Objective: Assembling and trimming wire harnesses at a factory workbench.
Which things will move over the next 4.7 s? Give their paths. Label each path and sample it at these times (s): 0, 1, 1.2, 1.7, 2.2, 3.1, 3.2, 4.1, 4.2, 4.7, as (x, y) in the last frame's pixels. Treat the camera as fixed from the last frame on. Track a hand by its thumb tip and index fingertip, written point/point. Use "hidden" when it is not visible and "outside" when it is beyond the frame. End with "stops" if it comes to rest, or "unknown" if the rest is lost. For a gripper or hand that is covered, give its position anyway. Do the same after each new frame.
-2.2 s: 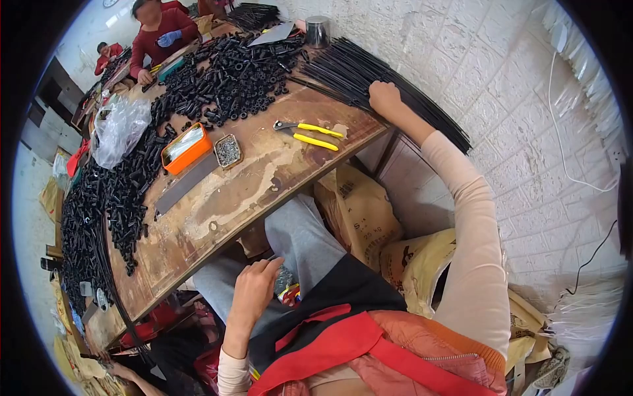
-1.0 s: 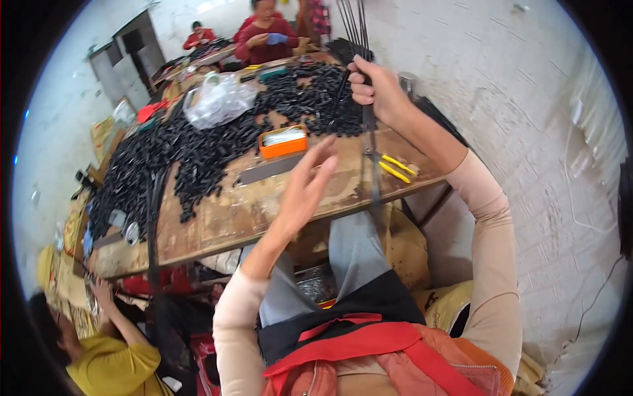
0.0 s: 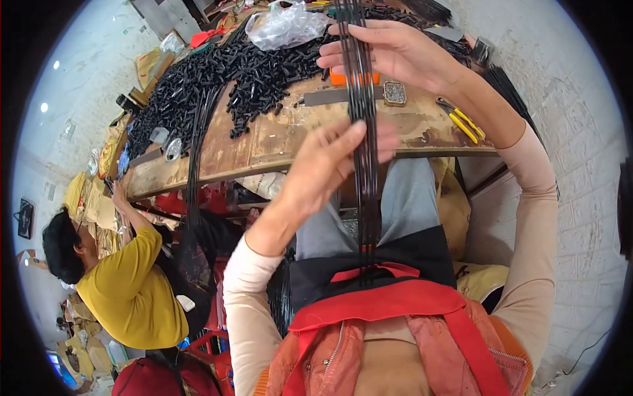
bundle of black umbrella ribs: (362, 124) (360, 132) (359, 142) (351, 104) (341, 137) (345, 113) (344, 112) (344, 115) (341, 116) (339, 119)
thin silver wire: hidden hidden hidden hidden hidden hidden hidden (358, 57) (354, 58) (346, 86)
left hand: (355, 116)/(376, 116) (363, 112)/(377, 113) (360, 127)/(380, 128) (321, 97)/(359, 100) (308, 90)/(314, 85) (347, 130)/(351, 114) (349, 130)/(353, 113) (347, 107)/(347, 86) (346, 107)/(344, 85) (337, 96)/(340, 87)
right hand: (353, 25)/(326, 36) (354, 48)/(330, 52) (353, 57)/(327, 65) (340, 90)/(327, 85) (341, 150)/(336, 147) (358, 70)/(360, 71) (359, 68)/(360, 67) (368, 63)/(368, 62) (365, 61)/(365, 60) (379, 98)/(348, 82)

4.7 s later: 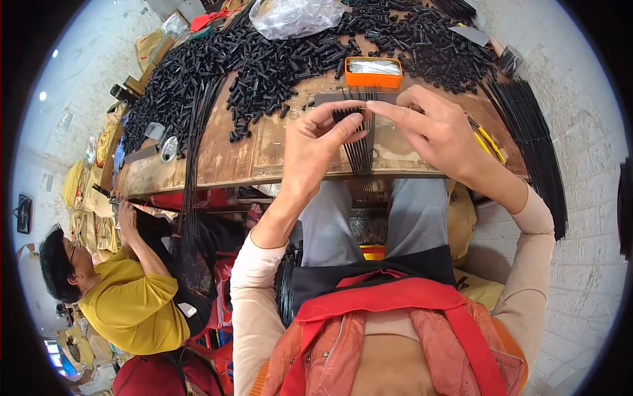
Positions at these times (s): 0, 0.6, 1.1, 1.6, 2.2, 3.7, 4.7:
thin silver wire: (370, 107) (373, 114) (376, 120) (365, 121) (358, 124) (355, 204) (365, 187)
left hand: (358, 119)/(362, 105) (357, 119)/(364, 111) (364, 129)/(369, 114) (360, 127)/(365, 113) (361, 171)/(359, 146) (368, 177)/(381, 145) (373, 184)/(384, 142)
right hand: (407, 124)/(375, 105) (407, 125)/(378, 108) (405, 127)/(391, 112) (420, 129)/(402, 114) (403, 98)/(385, 78) (384, 97)/(376, 91) (384, 91)/(380, 87)

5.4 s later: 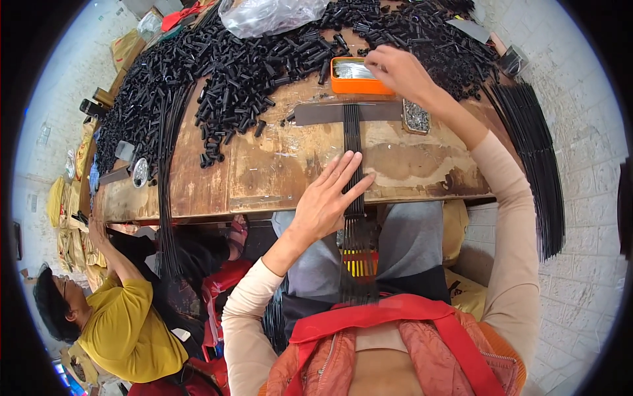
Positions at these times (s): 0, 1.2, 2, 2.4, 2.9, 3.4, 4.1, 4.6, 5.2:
bundle of black umbrella ribs: (353, 188) (355, 196) (355, 189) (377, 159) (415, 212) (448, 242) (363, 220) (367, 209) (365, 208)
thin silver wire: hidden (340, 296) (343, 264) hidden hidden hidden hidden hidden hidden
thin silver wire: hidden (359, 99) (355, 102) (375, 144) (401, 208) (422, 279) hidden hidden hidden
left hand: (344, 202)/(374, 174) (356, 200)/(375, 171) (323, 198)/(346, 163) (352, 116)/(361, 119) (409, 193)/(408, 200) (424, 208)/(449, 162) (357, 276)/(357, 263) (280, 85)/(278, 81) (263, 122)/(254, 118)
right hand: (373, 70)/(371, 65) (372, 96)/(366, 93) (381, 120)/(367, 97) (367, 201)/(352, 199) unknown

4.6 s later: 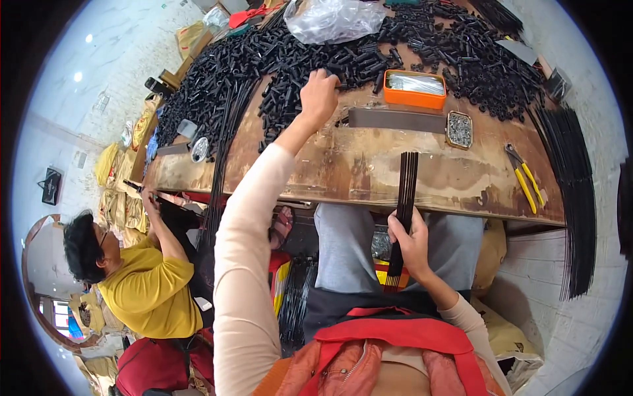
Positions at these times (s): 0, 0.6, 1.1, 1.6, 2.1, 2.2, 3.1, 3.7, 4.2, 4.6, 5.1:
bundle of black umbrella ribs: (404, 213) (402, 212) (399, 216) (397, 281) (389, 272) (389, 270) (389, 269) (389, 270) stops
black plastic umbrella runner tube: hidden (316, 119) (363, 119) (433, 214) (331, 203) (334, 205) (340, 225) (342, 226) (335, 230) (340, 232) (347, 241)
slim black plastic umbrella top cap: hidden hidden hidden hidden (344, 189) (347, 190) (361, 210) (365, 212) (364, 216) (369, 221) (369, 221)
left hand: (338, 91)/(336, 87) (321, 122)/(312, 118) (386, 125)/(386, 127) (481, 275)/(488, 241) (347, 193)/(349, 189) (348, 193)/(350, 191) (357, 215)/(364, 210) (360, 217)/(368, 209) (366, 231)/(367, 212) (366, 236)/(374, 214) (362, 236)/(377, 229)
right hand: (391, 219)/(393, 220) (390, 215)/(392, 215) (390, 216)/(387, 215) (387, 245)/(382, 243) (380, 254)/(378, 251) (377, 254)/(376, 251) (378, 255)/(380, 253) (379, 254)/(380, 252) (377, 252)/(377, 245) (383, 252)/(376, 244) (383, 255)/(375, 246)

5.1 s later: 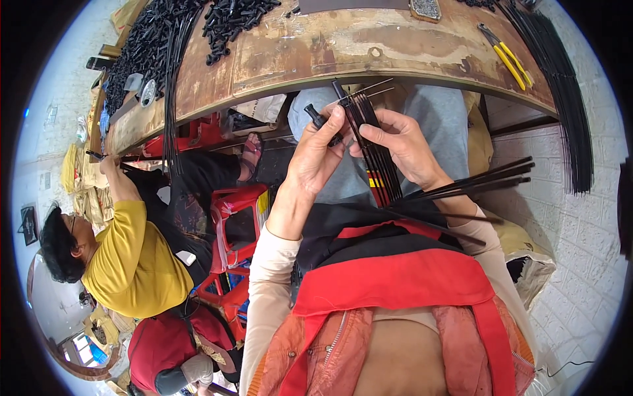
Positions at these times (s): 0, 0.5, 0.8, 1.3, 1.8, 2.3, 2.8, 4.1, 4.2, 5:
black plastic umbrella runner tube: (319, 121) (317, 120) (313, 119) (317, 122) (319, 122) (325, 116) (334, 77) stops
left hand: (336, 110)/(352, 104) (337, 107)/(347, 100) (339, 108)/(343, 99) (335, 108)/(350, 104) (336, 106)/(355, 102) (331, 97)/(346, 83) (331, 76)/(354, 71) (333, 80)/(335, 67) (334, 81)/(336, 68) (338, 103)/(332, 99)

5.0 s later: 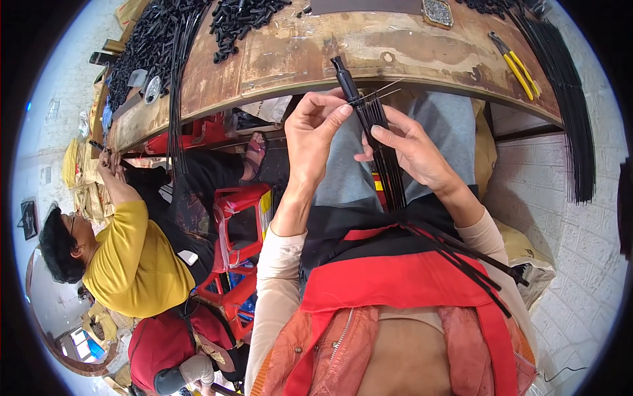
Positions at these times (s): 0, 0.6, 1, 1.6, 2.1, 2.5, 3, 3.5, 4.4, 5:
bundle of black umbrella ribs: (384, 158) (382, 158) (379, 160) (358, 146) (354, 140) (352, 139) (363, 122) (351, 133) (347, 144) (349, 149)
thin silver wire: (375, 93) (374, 94) (366, 91) (356, 87) (341, 86) (343, 85) (367, 68) (351, 70) (339, 84) (340, 92)
thin silver wire: (377, 99) (376, 98) (375, 96) (363, 93) (347, 88) (346, 88) (372, 72) hidden hidden hidden
black plastic umbrella runner tube: (346, 81) (343, 80) (342, 79) (319, 77) (313, 75) (315, 75) (342, 46) (327, 48) (316, 72) (316, 76)
left hand: (349, 108)/(343, 103) (346, 107)/(333, 79) (348, 108)/(339, 84) (324, 120)/(318, 94) (323, 119)/(323, 88) (315, 111)/(320, 83) (328, 78)/(337, 69) (347, 90)/(339, 78) (350, 100)/(346, 94) (350, 106)/(354, 107)
right hand: (377, 128)/(360, 116) (372, 128)/(357, 117) (370, 129)/(354, 119) (356, 128)/(348, 120) (352, 119)/(342, 116) (354, 120)/(342, 118) (365, 102)/(364, 96) (358, 104)/(359, 93) (348, 121)/(353, 110) (353, 117)/(329, 114)

